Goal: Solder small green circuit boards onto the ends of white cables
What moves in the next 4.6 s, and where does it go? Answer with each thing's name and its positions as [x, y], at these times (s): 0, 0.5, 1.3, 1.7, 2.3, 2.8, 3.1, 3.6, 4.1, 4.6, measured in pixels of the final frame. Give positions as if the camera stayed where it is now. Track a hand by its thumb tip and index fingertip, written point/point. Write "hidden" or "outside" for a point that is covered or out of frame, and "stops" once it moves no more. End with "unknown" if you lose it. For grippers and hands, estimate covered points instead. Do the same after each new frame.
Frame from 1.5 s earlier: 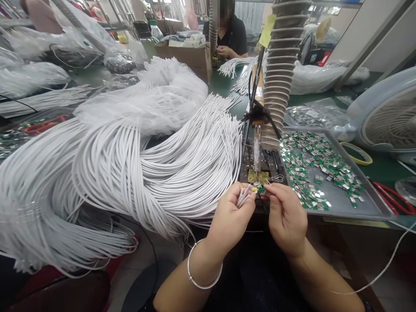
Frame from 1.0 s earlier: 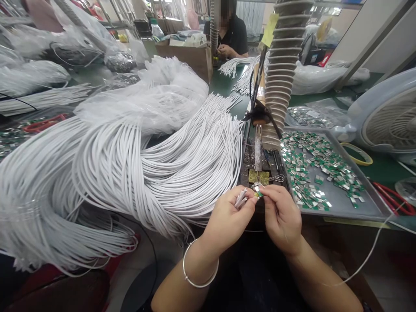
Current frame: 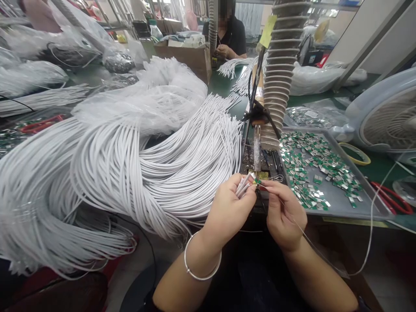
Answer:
bunch of white cables: [243, 185] [242, 185] [243, 196] [231, 208] [228, 212] [225, 211] [234, 223] [233, 222] [231, 224] [250, 212]
solder wire: [303, 232] [303, 233] [301, 237] [315, 250] [289, 266] [285, 275] [294, 263] [340, 227] [327, 237] [323, 235]
small green circuit board: [256, 180] [256, 178] [257, 187] [268, 204] hidden hidden hidden hidden hidden hidden
left hand: [255, 186]/[254, 191] [256, 185]/[254, 189] [255, 193]/[255, 200] [243, 202]/[250, 211] [234, 190]/[235, 206] [236, 200]/[246, 207] [249, 219]/[256, 224] [243, 216]/[248, 225] [243, 211]/[247, 222] [260, 203]/[264, 215]
right hand: [271, 196]/[264, 190] [270, 195]/[264, 189] [270, 200]/[262, 195] [280, 211]/[271, 208] [257, 214]/[248, 211] [250, 222]/[244, 226] [258, 223]/[254, 231] [311, 183]/[302, 181] [299, 184]/[295, 185] [298, 184]/[296, 184]

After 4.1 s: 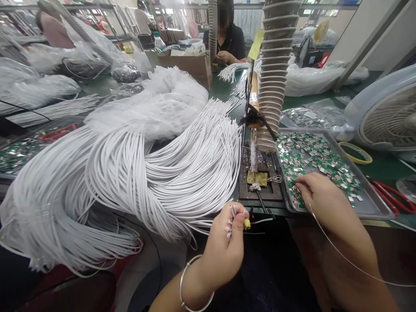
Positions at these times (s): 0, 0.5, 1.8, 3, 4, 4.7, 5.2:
bunch of white cables: [230, 223] [249, 212] [240, 198] [238, 193] [239, 187] stops
solder wire: [326, 236] [322, 234] [290, 246] [294, 239] [292, 239] [293, 237] [296, 237]
small green circuit board: hidden hidden [258, 192] [256, 187] stops
left hand: [241, 210]/[246, 221] [258, 203]/[262, 214] [253, 194]/[253, 202] [251, 190]/[249, 199] [252, 186]/[253, 189] [252, 186]/[252, 192] [252, 188]/[251, 194]
right hand: [298, 184]/[294, 186] [297, 184]/[295, 184] [266, 193]/[260, 195] [268, 203]/[260, 196] [267, 199]/[260, 190] [268, 198]/[260, 191] [271, 200]/[263, 189]

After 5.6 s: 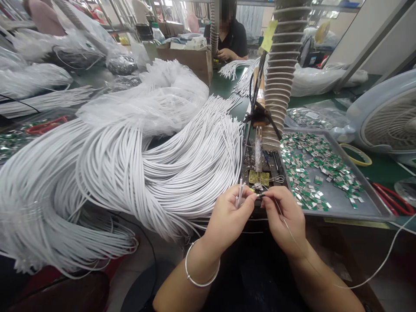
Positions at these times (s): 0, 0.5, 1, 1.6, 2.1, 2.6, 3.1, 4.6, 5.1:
bunch of white cables: [240, 195] [241, 196] [241, 187] [243, 184] [242, 186] [243, 190] [243, 188] [243, 187] [232, 198]
solder wire: [292, 237] [305, 255] [301, 230] [302, 230] [301, 231] [304, 234] [303, 233] [301, 231] [303, 239]
small green circuit board: [260, 195] [259, 192] [256, 182] [257, 179] [258, 180] [258, 184] [259, 185] [260, 185] [259, 201]
left hand: [255, 195]/[255, 199] [258, 199]/[257, 202] [255, 189]/[254, 191] [256, 186]/[255, 189] [255, 187]/[254, 190] [257, 190]/[257, 194] [255, 186]/[256, 196] [254, 186]/[257, 193] [243, 191]/[250, 198]
right hand: [268, 198]/[263, 198] [273, 201]/[267, 188] [272, 199]/[264, 192] [272, 197]/[264, 189] [269, 197]/[263, 190] [273, 199]/[266, 193] [273, 198]/[264, 193] [271, 198]/[263, 191] [272, 210]/[262, 202]

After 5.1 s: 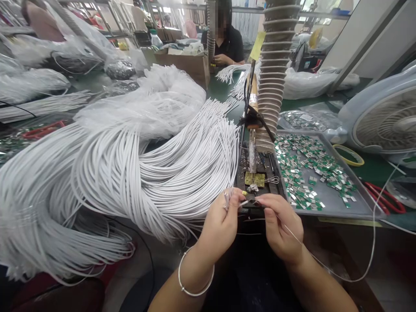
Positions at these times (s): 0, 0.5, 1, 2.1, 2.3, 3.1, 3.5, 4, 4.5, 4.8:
bunch of white cables: [228, 199] [228, 203] [234, 198] [241, 198] [242, 199] [241, 203] [241, 197] [242, 194] stops
solder wire: [296, 238] [337, 223] [330, 228] [289, 229] [287, 226] [287, 226] [300, 252] [297, 235] [293, 233] [293, 232]
small green circuit board: [254, 202] [269, 217] [267, 218] hidden hidden hidden hidden hidden hidden hidden
small green circuit board: hidden hidden hidden [260, 195] [259, 193] [257, 196] [255, 190] [256, 187] [256, 184] [257, 183]
left hand: [238, 193]/[245, 199] [242, 199]/[246, 199] [248, 199]/[247, 202] [255, 193]/[254, 200] [257, 195]/[252, 202] [253, 197]/[252, 201] [250, 193]/[250, 196] [251, 189]/[250, 193] [251, 188]/[247, 196] [251, 188]/[248, 196]
right hand: [267, 210]/[257, 203] [306, 184]/[299, 181] [302, 183]/[300, 185] [268, 198]/[263, 200] [265, 197]/[262, 199] [263, 197]/[258, 197] [277, 207]/[272, 191] [267, 200]/[262, 195] [265, 198]/[259, 192] [265, 197]/[259, 191]

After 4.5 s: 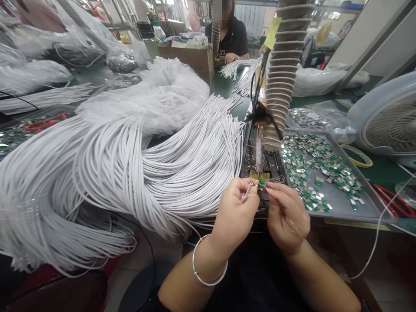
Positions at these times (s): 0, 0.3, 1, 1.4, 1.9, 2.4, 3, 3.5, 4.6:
solder wire: [301, 235] [301, 234] [301, 237] [292, 228] [297, 227] [292, 220] [291, 224] [304, 249] [303, 229]
small green circuit board: [262, 183] [262, 182] [261, 184] [263, 191] [261, 187] [260, 184] [258, 187] [259, 186] [258, 179]
right hand: [271, 198]/[265, 192] [271, 197]/[266, 191] [271, 199]/[266, 192] [272, 196]/[264, 191] [266, 191]/[261, 190] [265, 188]/[260, 187] [264, 190]/[260, 190] [269, 193]/[260, 184] [270, 195]/[264, 189]

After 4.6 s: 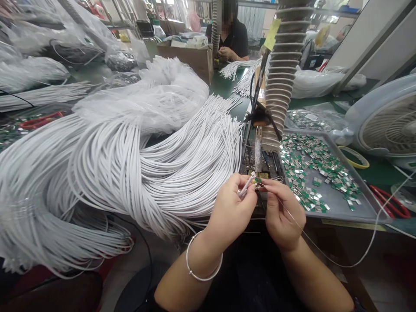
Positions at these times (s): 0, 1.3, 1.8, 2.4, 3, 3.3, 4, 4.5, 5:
bunch of white cables: [246, 186] [243, 202] [235, 210] [232, 202] [234, 200] [236, 200] [242, 202] [239, 201] [238, 196]
solder wire: [301, 229] [301, 239] [325, 217] [332, 227] [325, 230] [312, 228] [290, 231] [288, 234] [305, 252]
small green circuit board: [257, 179] [257, 191] [274, 209] [278, 212] [279, 212] [281, 214] hidden hidden hidden
small green circuit board: hidden hidden hidden hidden hidden [285, 191] [257, 192] stops
left hand: [255, 185]/[254, 188] [252, 197]/[254, 202] [242, 206]/[247, 210] [244, 198]/[246, 201] [247, 197]/[244, 202] [249, 195]/[247, 204] [256, 198]/[255, 209] [255, 195]/[254, 204] [253, 192]/[251, 201]
right hand: [268, 196]/[263, 189] [270, 205]/[261, 200] [306, 196]/[297, 188] [299, 183]/[294, 185] [301, 180]/[294, 179] [293, 190]/[289, 187] [265, 194]/[261, 195] [262, 196]/[260, 198] [278, 208]/[276, 187]

